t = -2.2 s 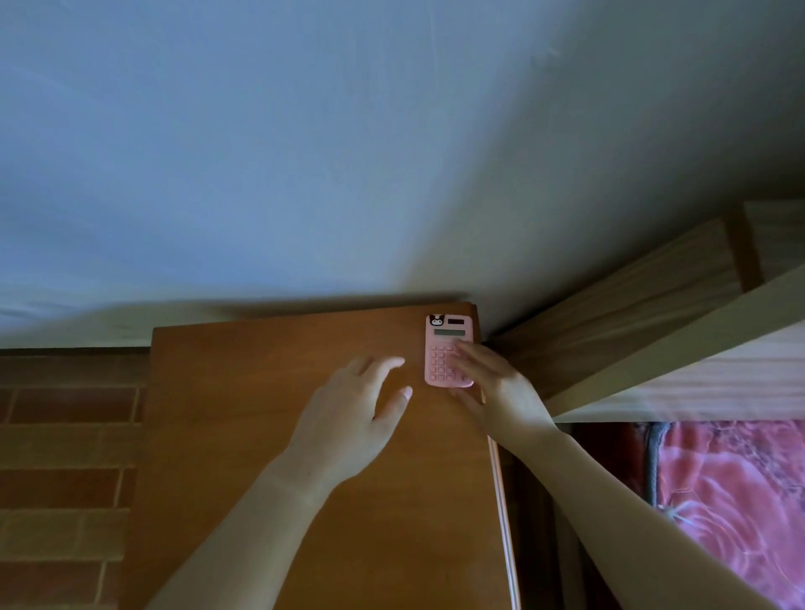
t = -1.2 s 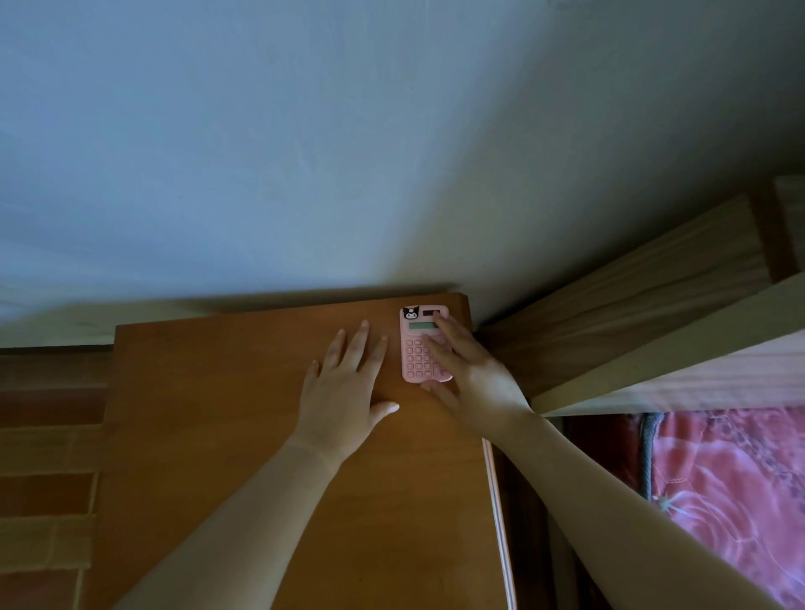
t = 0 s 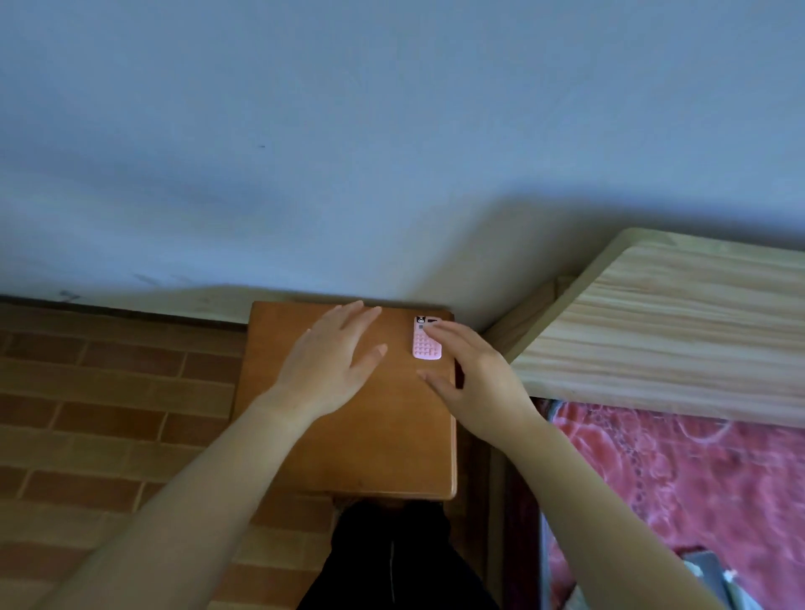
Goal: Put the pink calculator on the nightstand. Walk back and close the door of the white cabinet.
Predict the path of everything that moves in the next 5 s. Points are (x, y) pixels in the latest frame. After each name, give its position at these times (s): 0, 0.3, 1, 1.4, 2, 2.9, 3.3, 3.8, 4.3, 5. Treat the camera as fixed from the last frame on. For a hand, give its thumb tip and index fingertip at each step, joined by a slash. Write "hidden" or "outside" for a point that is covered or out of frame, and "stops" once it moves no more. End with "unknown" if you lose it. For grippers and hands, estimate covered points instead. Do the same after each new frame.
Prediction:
left hand: (387, 342)/(379, 301) (353, 413)/(343, 347) outside unknown
right hand: (419, 370)/(424, 322) (395, 429)/(388, 360) outside outside unknown

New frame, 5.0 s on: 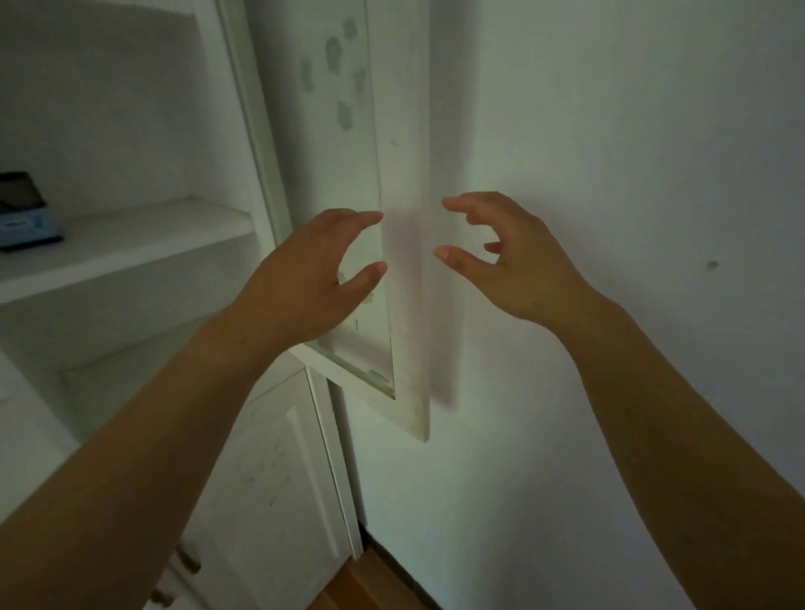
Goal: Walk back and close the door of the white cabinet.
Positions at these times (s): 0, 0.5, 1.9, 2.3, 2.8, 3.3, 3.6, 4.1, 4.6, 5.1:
white glass-paneled cabinet door: (340, 163) (340, 163) outside outside outside outside outside outside outside outside
left hand: (388, 261)/(384, 207) (387, 105)/(372, 29) (91, 13)/outside outside outside outside outside outside outside outside
right hand: (436, 244)/(441, 199) (431, 82)/outside (174, 73)/outside outside outside outside outside outside outside outside

